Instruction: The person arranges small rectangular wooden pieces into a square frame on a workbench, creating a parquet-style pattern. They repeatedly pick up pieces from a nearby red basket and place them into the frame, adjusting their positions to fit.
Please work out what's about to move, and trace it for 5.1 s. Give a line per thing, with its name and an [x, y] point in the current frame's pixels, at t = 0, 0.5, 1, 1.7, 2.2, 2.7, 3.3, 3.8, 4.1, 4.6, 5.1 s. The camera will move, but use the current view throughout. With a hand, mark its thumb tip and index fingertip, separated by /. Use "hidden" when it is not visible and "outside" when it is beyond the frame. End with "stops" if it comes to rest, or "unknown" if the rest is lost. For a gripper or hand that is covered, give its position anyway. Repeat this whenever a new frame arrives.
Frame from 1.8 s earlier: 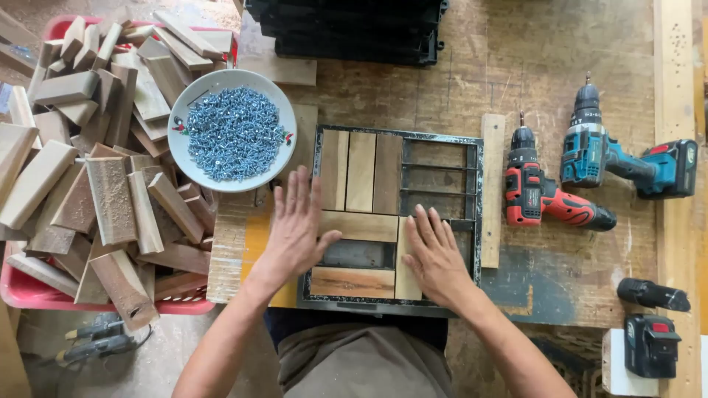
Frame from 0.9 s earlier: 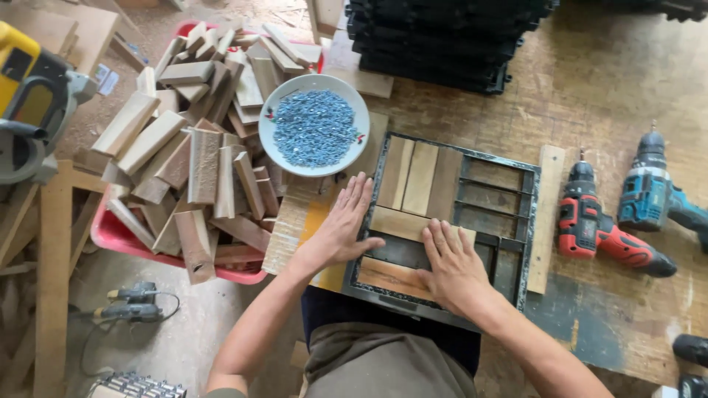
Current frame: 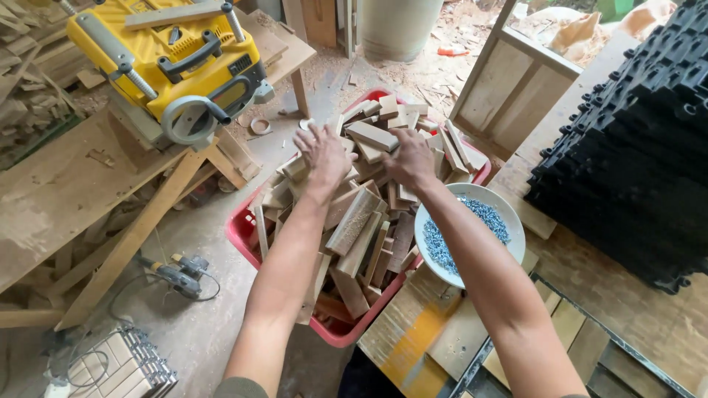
light tan wooden slat: [370, 153] [398, 177] [440, 214] [522, 366] [515, 374] [491, 357] [379, 304] [364, 265] [432, 290] outside outside
grey-brown wooden slat: [372, 136] [370, 138] [468, 209] outside [544, 395] [518, 381] [440, 244] [363, 139] stops
left hand: [357, 160]/[326, 130] [344, 154]/[330, 139] [405, 203]/[415, 197] [533, 349]/[538, 354] [552, 385]/[539, 370] [524, 355]/[515, 347] [388, 282]/[382, 281] [351, 245]/[364, 241] [441, 303]/[411, 243] [512, 392]/[531, 396] [476, 392]/[491, 377]
right hand: [383, 158]/[390, 132] [384, 159]/[372, 143] [474, 234]/[476, 213] outside outside outside/[541, 379] [451, 267]/[453, 233] [373, 225]/[365, 209] [430, 334]/[439, 284] outside outside

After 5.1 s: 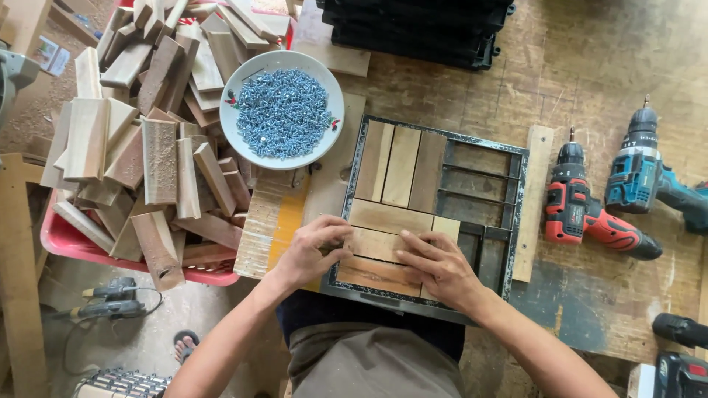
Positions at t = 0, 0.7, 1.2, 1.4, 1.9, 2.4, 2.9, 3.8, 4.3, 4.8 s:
two-tone brown wooden slat: [215, 178] [215, 178] [215, 178] [215, 178] [215, 178] [213, 172] [212, 167] [529, 198] [523, 168] [478, 161]
pale cream wooden slat: hidden hidden hidden hidden hidden hidden hidden [454, 158] [442, 112] [453, 110]
left hand: [350, 252]/[354, 233] [359, 277]/[355, 229] [393, 309]/[388, 218] [402, 312]/[395, 215] [412, 300]/[403, 214] [239, 172]/[188, 137] [212, 193]/[184, 175] [456, 170]/[437, 157] [441, 113]/[447, 99] [443, 109]/[459, 110]
right hand: [405, 265]/[395, 251] [404, 288]/[431, 238] [401, 277]/[422, 220] [390, 279]/[414, 218] [390, 274]/[408, 218] [330, 197]/[329, 162] [209, 186]/[215, 156] [551, 185]/[528, 169] [510, 187]/[523, 152] [465, 173]/[463, 149]

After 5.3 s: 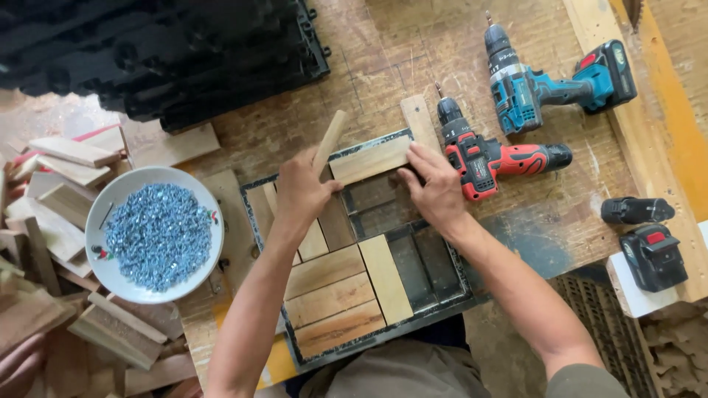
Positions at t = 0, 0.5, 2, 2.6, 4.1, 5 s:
pale cream wooden slat: [327, 144] [309, 150] [375, 241] [398, 216] [392, 218] [392, 218]
left hand: [344, 186]/[324, 156] [326, 163]/[310, 167] [362, 222]/[358, 207] [349, 180]/[336, 154] [306, 157]/[327, 174] [339, 172]/[343, 173]
right hand: [398, 170]/[405, 152] [384, 176]/[388, 140] [389, 245]/[373, 199] [416, 221]/[403, 195] [411, 161]/[414, 103] [385, 154]/[380, 114]

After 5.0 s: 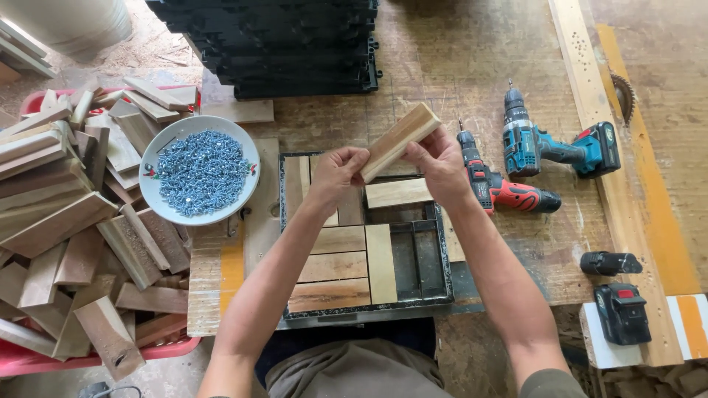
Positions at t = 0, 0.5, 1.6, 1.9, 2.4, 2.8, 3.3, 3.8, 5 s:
two-tone brown wooden slat: [398, 143] [397, 164] stops
pale cream wooden slat: [400, 192] [400, 192] [400, 192] [400, 192] [399, 193] [395, 175] [393, 182] stops
left hand: [368, 151]/[371, 155] [374, 174]/[374, 161] [369, 174]/[373, 154] [370, 180]/[367, 146] [346, 158]/[344, 125] [358, 161]/[365, 144] [371, 208]/[365, 159] [373, 200]/[368, 175] [386, 202]/[387, 179]
right hand: [409, 144]/[413, 115] [419, 183]/[412, 151] [422, 174]/[415, 154] [425, 176]/[416, 158] [404, 219]/[396, 187] [405, 193]/[399, 158] [399, 197]/[389, 184] [396, 216]/[403, 185] [431, 197]/[426, 173]

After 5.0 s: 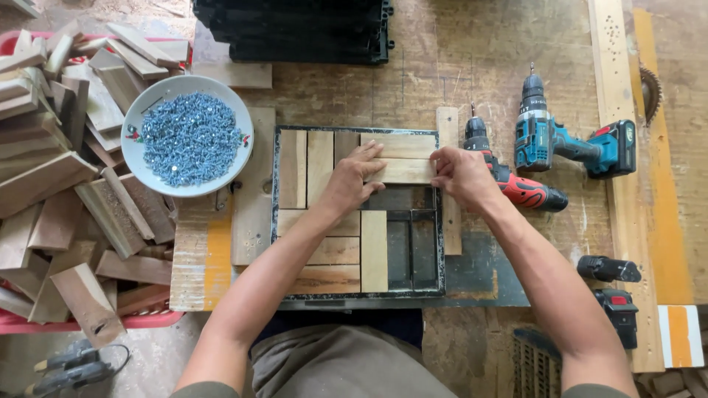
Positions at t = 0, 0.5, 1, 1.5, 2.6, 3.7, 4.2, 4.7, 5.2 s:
pale cream wooden slat: [400, 170] [403, 172] [400, 192] [399, 195] [401, 197] [399, 196] [398, 194] [405, 236] [400, 241]
left hand: [385, 187]/[388, 163] [389, 187]/[392, 165] [378, 207]/[382, 190] [373, 207]/[382, 196] [370, 209]/[380, 198] [373, 210]/[374, 184] [373, 210]/[374, 184] [379, 200]/[387, 174] [390, 217]/[391, 214]
right hand: [433, 186]/[431, 159] [432, 188]/[433, 170] [428, 206]/[425, 189] [429, 211]/[425, 184] [430, 212]/[424, 185] [419, 213]/[420, 185] [419, 210]/[421, 184] [391, 265]/[417, 228] [405, 266]/[410, 240]

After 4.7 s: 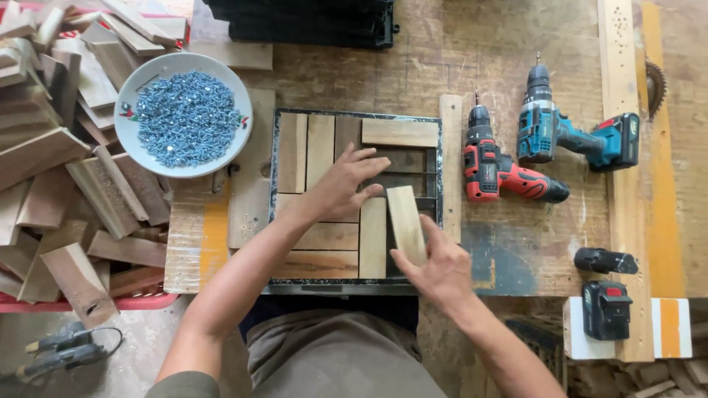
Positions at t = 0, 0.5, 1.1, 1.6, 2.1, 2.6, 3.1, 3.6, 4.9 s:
pale cream wooden slat: [406, 226] [401, 232] [402, 236] [401, 236] [400, 239] [401, 242] [438, 241] [429, 245] [427, 244]
left hand: [382, 188]/[391, 163] [392, 206]/[393, 203] [390, 225]/[401, 202] [382, 226]/[398, 198] [383, 228]/[399, 201] [383, 235]/[392, 204] [387, 239]/[400, 188] [394, 252]/[406, 200] [410, 253]/[398, 199]
right hand: [392, 254]/[419, 218] [406, 255]/[412, 230] [391, 276]/[393, 210] [393, 299]/[386, 218] [396, 288]/[389, 224] [391, 290]/[385, 216] [431, 286]/[428, 219] [419, 291]/[414, 223] [449, 164]/[444, 178]

